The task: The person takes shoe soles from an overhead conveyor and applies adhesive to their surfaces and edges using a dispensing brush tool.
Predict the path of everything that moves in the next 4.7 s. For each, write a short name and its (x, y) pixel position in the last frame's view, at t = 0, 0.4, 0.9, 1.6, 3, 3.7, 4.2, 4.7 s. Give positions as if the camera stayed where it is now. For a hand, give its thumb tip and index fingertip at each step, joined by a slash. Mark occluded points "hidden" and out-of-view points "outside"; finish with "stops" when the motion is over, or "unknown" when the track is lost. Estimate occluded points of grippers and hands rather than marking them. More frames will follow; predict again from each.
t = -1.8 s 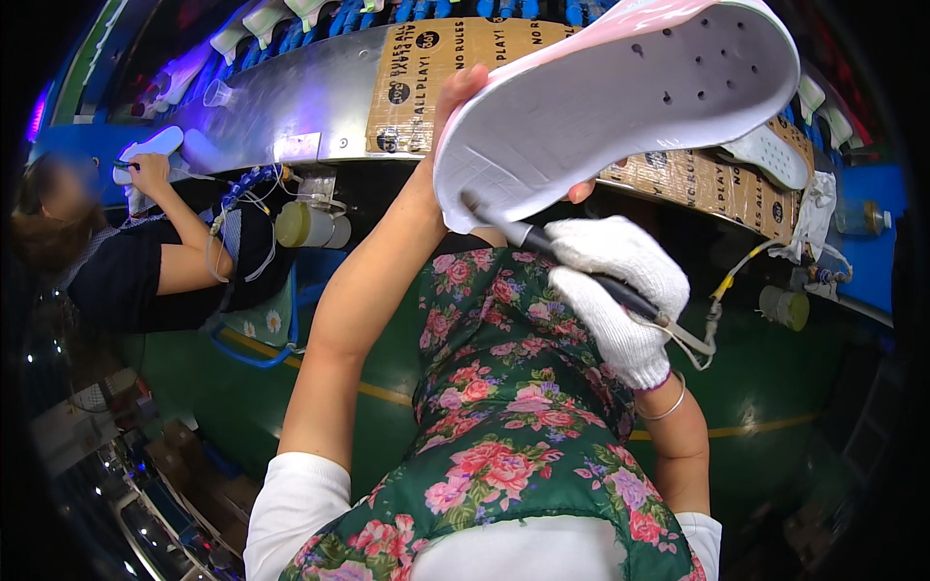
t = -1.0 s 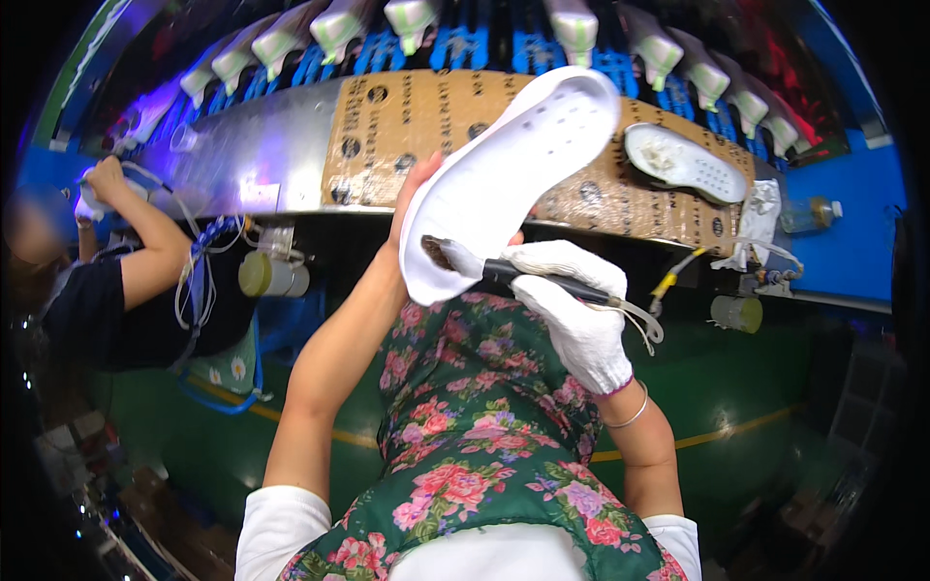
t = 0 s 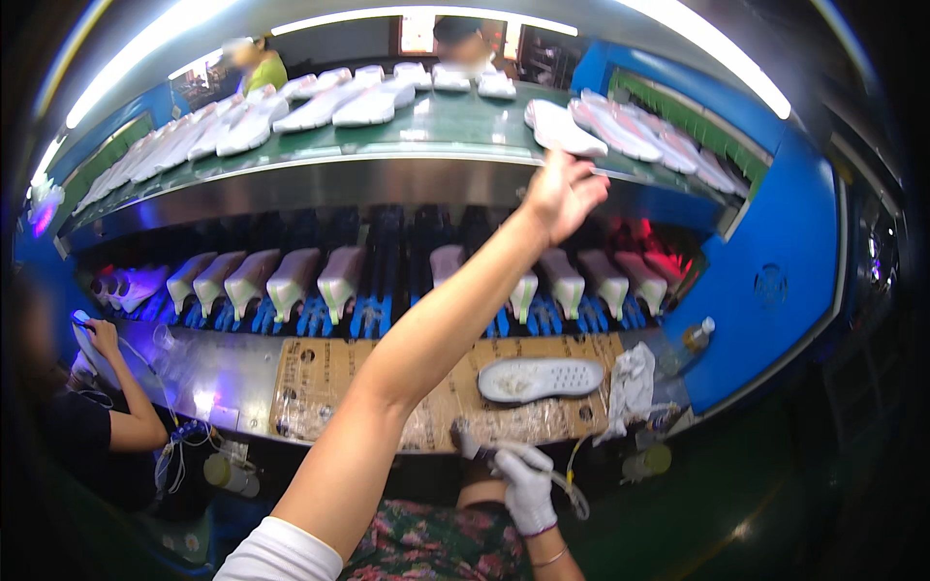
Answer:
black adhesive brush with tube: (490, 456) (464, 464) (479, 434) (382, 470) (332, 491) (327, 511) (334, 502) (336, 521)
white and pink shoe sole: (373, 105) (392, 95) (250, 231) (390, 513) (347, 461) (305, 436) (303, 426) (320, 427)
left hand: (558, 138)/(583, 143) (382, 124)/(384, 101) (162, 251)/(153, 234) (337, 488)/(410, 496) (300, 460)/(363, 443) (264, 440)/(348, 448) (267, 419)/(333, 428) (264, 403)/(353, 409)
right hand: (499, 456)/(498, 444) (473, 462)/(471, 453) (488, 437)/(486, 423) (390, 480)/(388, 463) (353, 508)/(335, 495) (347, 523)/(333, 511) (349, 522)/(335, 511) (353, 526)/(342, 516)

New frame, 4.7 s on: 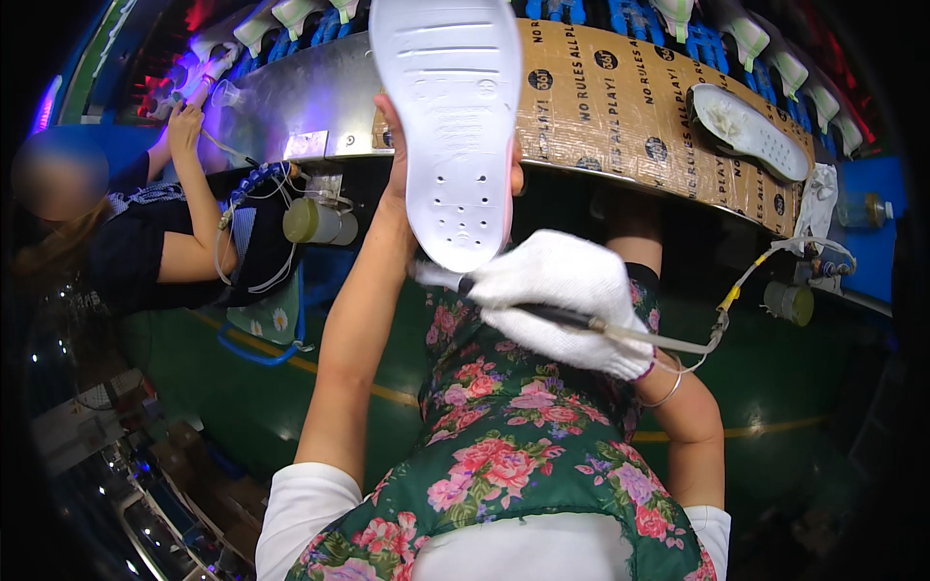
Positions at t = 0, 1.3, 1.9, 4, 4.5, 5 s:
black adhesive brush with tube: (474, 289) (508, 279) (520, 254) (544, 165) (508, 203) (532, 196)
white and pink shoe sole: (455, 123) (543, 188) (552, 157) (537, 181) (522, 161) (506, 137)
left hand: (355, 100)/(510, 97) (581, 133)/(551, 155) (572, 95)/(567, 134) (485, 232)/(558, 192) (460, 203)/(562, 163) (432, 177)/(549, 133)
right hand: (499, 297)/(489, 282) (526, 301)/(507, 284) (534, 291)/(528, 265) (538, 217)/(543, 185) (530, 244)/(533, 212) (523, 228)/(525, 198)

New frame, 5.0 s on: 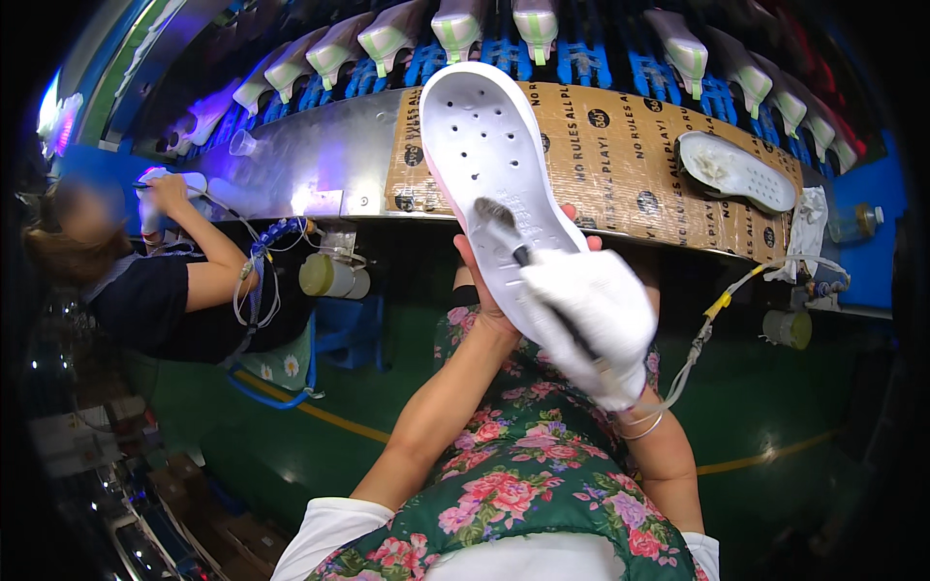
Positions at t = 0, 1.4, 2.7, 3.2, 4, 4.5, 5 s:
black adhesive brush with tube: (527, 259) (498, 346) (513, 317) (621, 214) (664, 271) (637, 251) (625, 248)
white and pink shoe sole: (506, 200) (501, 183) (578, 167) (552, 210) hidden hidden hidden
left hand: (439, 239)/(545, 194) (397, 190)/(545, 185) (443, 152)/(569, 168) (476, 194)/(572, 207) unknown
right hand: (521, 287)/(521, 262) (514, 372)/(507, 354) (524, 346)/(522, 325) (629, 258)/(634, 235) (668, 271)/(669, 255) (647, 251)/(645, 236) (636, 268)/(637, 238)

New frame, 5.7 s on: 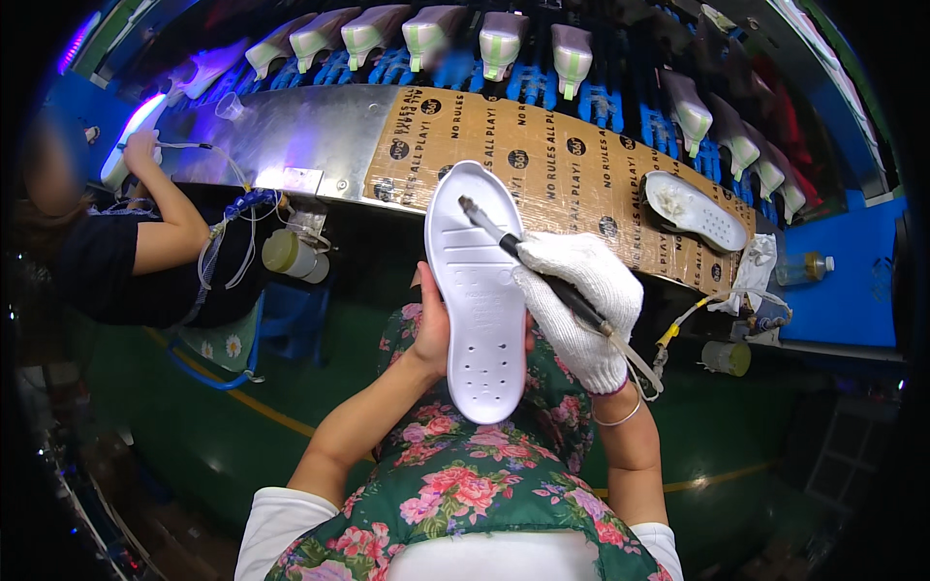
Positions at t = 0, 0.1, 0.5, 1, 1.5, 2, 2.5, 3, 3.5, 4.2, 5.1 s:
black adhesive brush with tube: (516, 247) (521, 229) (501, 249) (461, 280) (457, 291) (440, 330) (464, 299) (453, 317) (470, 312) (502, 305) (534, 270)
white and pink shoe sole: (480, 290) (487, 287) (472, 294) (456, 252) (414, 217) (414, 204) (452, 192) (513, 223) (508, 259) (498, 217) (509, 251)
left hand: (408, 260)/(522, 274) (409, 262)/(521, 261) (401, 266)/(492, 247) (372, 241)/(469, 219) (343, 213)/(468, 220) (332, 187)/(443, 170) (360, 157)/(494, 181) (487, 168)/(536, 224) (554, 221)/(525, 240) (481, 147)/(540, 187) (449, 251)/(513, 239)
right hand: (525, 275)/(529, 247) (530, 265)/(531, 233) (509, 288)/(510, 257) (479, 317)/(464, 295) (475, 334)/(460, 310) (456, 353)/(449, 334) (471, 335)/(466, 319) (464, 349)/(456, 332) (484, 337)/(478, 318) (511, 317)/(510, 295) (540, 300)/(544, 281)

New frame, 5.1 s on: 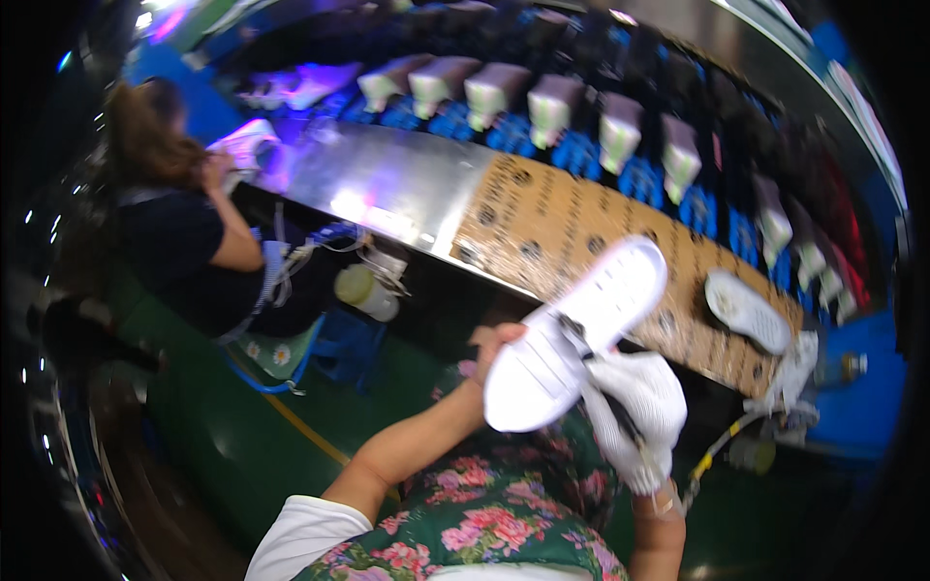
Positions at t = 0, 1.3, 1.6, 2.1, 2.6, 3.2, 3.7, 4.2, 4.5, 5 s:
black adhesive brush with tube: (591, 360) (579, 321) (586, 326) (560, 348) (556, 348) (561, 363) (521, 410) (537, 404) (554, 384) (567, 382)
white and pink shoe sole: (571, 334) (565, 314) (563, 310) (553, 287) (540, 268) (561, 274) (578, 284) (624, 315) (623, 309) (582, 296)
left hand: (517, 326)/(575, 320) (517, 340)/(586, 338) (511, 333)/(576, 315) (483, 300)/(584, 286) (470, 276)/(573, 267) (485, 268)/(588, 274) (491, 245)/(602, 275) (546, 234)/(630, 294) (536, 236)/(630, 290) (535, 250)/(605, 281)
right hand: (591, 387)/(599, 372) (572, 352)/(589, 334) (584, 353)/(601, 332) (566, 374)/(575, 358) (554, 384)/(563, 363) (558, 395)/(564, 377) (529, 435)/(532, 418) (542, 433)/(548, 414) (554, 413)/(565, 390) (569, 405)/(575, 385)

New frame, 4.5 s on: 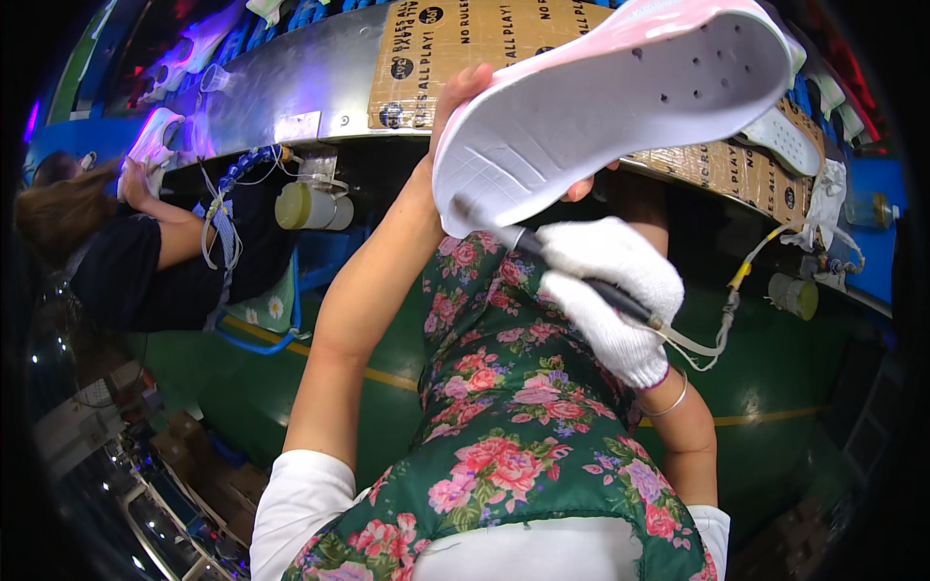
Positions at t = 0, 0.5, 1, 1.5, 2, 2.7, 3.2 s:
black adhesive brush with tube: (535, 244) (554, 237) (531, 297) (813, 56) (777, 5) (770, 183) (701, 176)
white and pink shoe sole: (603, 116) (543, 117) (538, 149) (598, 191) (620, 218) (718, 150) hidden
left hand: (444, 54)/(608, 97) (462, 79)/(573, 96) (459, 122)/(559, 137) (517, 197)/(590, 193) (545, 231)/(611, 220) (442, 231)/(694, 134) unknown
right hand: (547, 284)/(551, 249) (565, 269)/(565, 239) (543, 326)/(539, 303) (808, 92)/(835, 76) (744, 34)/(760, 1) (775, 195)/(780, 188) (700, 177)/(704, 168)

